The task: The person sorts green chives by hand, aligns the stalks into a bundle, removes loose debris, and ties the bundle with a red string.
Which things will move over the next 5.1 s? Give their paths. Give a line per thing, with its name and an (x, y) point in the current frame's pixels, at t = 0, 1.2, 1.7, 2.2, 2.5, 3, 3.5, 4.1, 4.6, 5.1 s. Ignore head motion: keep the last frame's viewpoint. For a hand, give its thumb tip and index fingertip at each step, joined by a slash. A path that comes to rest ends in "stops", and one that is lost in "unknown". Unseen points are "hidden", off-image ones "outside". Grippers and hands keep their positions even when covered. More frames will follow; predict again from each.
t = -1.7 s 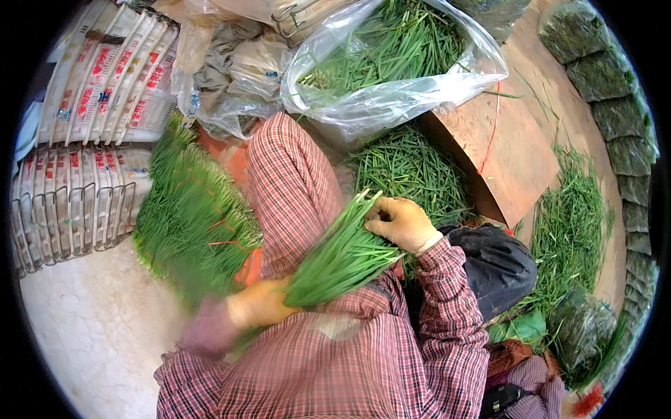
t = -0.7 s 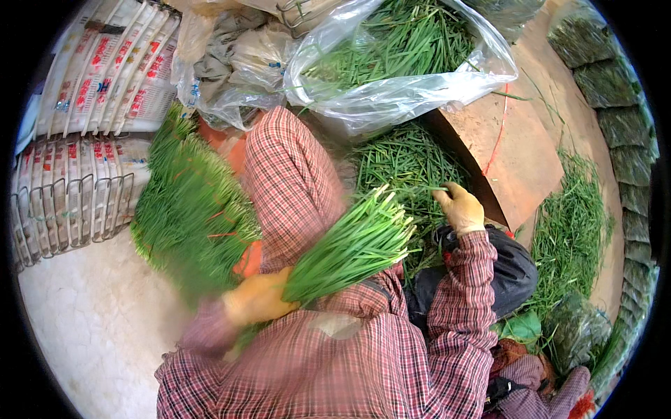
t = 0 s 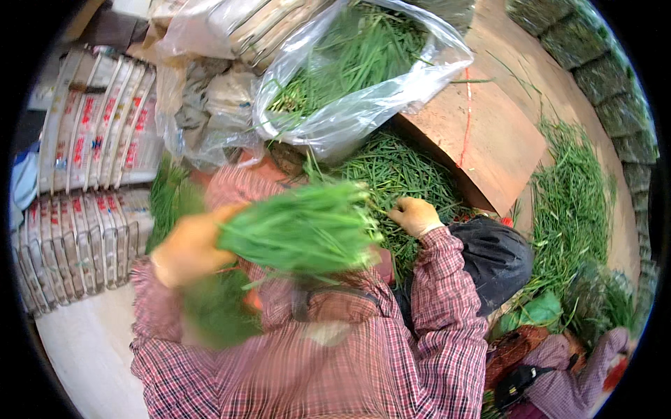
bunch of green chives: (297, 230) (300, 190) (289, 257) (297, 255) (301, 255) (294, 262) (303, 256) (304, 257) (303, 256) hidden
left hand: (238, 251)/(248, 209) (282, 250)/(283, 247) (272, 325)/(276, 315) (275, 331)/(283, 328) (277, 328)/(284, 328) (278, 326)/(283, 330) (277, 326)/(278, 333) (275, 322)/(273, 334) (275, 319)/(273, 333) unknown
right hand: (391, 217)/(397, 217) (315, 200)/(288, 194) (326, 209)/(316, 194) (326, 182)/(322, 178) (385, 148)/(378, 152) (328, 263)/(316, 246) (401, 196)/(402, 189) (367, 213)/(376, 216) (352, 231)/(361, 226) (346, 238)/(348, 216)

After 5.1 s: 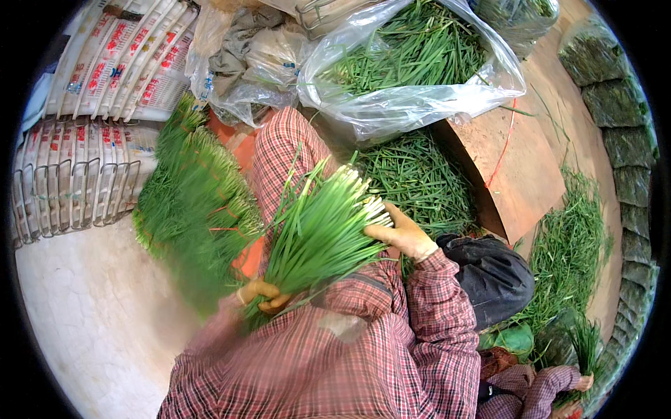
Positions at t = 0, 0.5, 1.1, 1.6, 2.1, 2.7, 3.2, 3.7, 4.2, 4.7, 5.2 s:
bunch of green chives: hidden hidden hidden hidden (327, 239) (331, 240) (330, 241) (327, 242) (330, 243) (323, 252) (330, 230)
right hand: (370, 227)/(374, 205) (368, 229)/(364, 215) (457, 190)/(457, 184) (357, 213)/(358, 210) (391, 178)/(406, 161) (377, 168)/(383, 156) (342, 170)/(347, 169) (345, 158)/(359, 158) (370, 134)/(378, 138) (323, 236)/(341, 226) (418, 185)/(423, 183)

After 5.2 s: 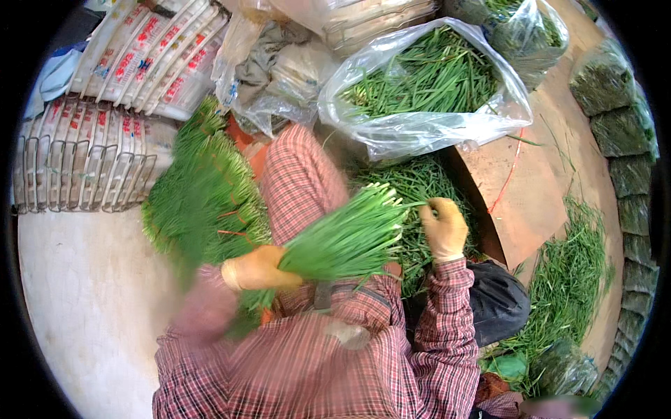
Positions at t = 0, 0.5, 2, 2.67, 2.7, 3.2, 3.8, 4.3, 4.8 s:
bunch of green chives: (338, 241) (316, 234) (340, 248) (358, 250) (359, 250) (359, 252) (373, 257) (360, 261) (366, 258)
left hand: (298, 280)/(307, 258) (256, 280)/(265, 243) (325, 289)/(332, 254) (350, 295)/(359, 256) (352, 296)/(360, 255) (355, 301)/(360, 254) (356, 299)/(365, 259) stops
right hand: (425, 206)/(430, 205) (371, 269)/(376, 248) (365, 252)/(362, 224) (391, 254)/(418, 209) (392, 252)/(419, 209) (387, 254)/(397, 235) (449, 198)/(457, 203) (389, 232)/(393, 222) (400, 232)/(403, 228)

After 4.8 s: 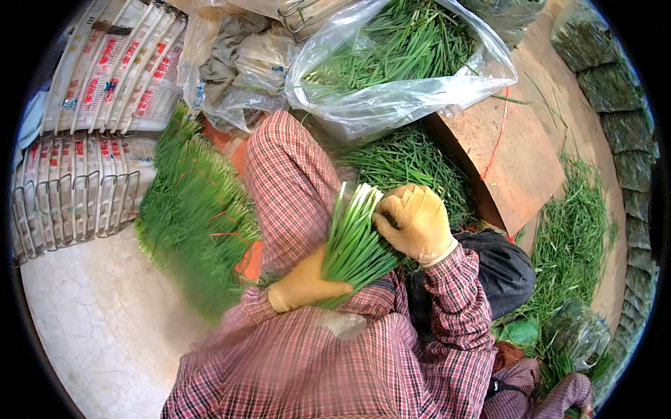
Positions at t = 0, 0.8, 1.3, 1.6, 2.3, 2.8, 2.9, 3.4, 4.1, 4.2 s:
left hand: (352, 291)/(354, 242) (351, 292)/(341, 236) (352, 295)/(343, 237) (350, 295)/(344, 238) (333, 276)/(351, 248) (335, 284)/(352, 252) (337, 284)/(354, 253) (339, 286)/(350, 256) (336, 277)/(346, 251) (337, 277)/(347, 251)
right hand: (386, 213)/(388, 208) (389, 213)/(394, 207) (387, 210)/(395, 208) (390, 216)/(392, 212) (438, 210)/(418, 193) (419, 192)/(407, 176) (408, 205)/(401, 189) (376, 202)/(383, 203) (396, 202)/(395, 200) (395, 204)/(394, 203)

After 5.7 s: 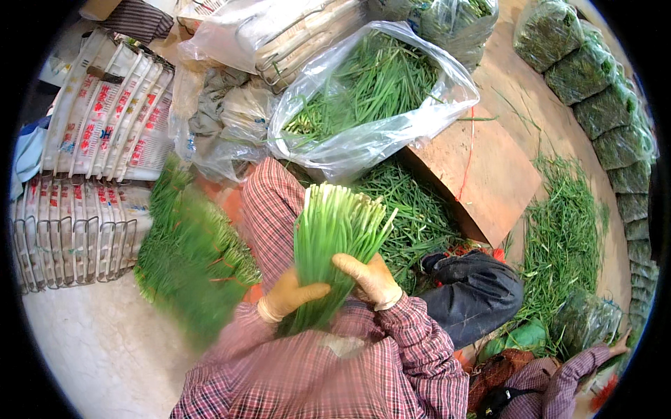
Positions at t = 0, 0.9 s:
bunch of green chives: (330, 249) (347, 219)
left hand: (326, 289)/(331, 262) (347, 245)/(346, 219)
right hand: (338, 258)/(334, 243) (358, 209)/(374, 183)

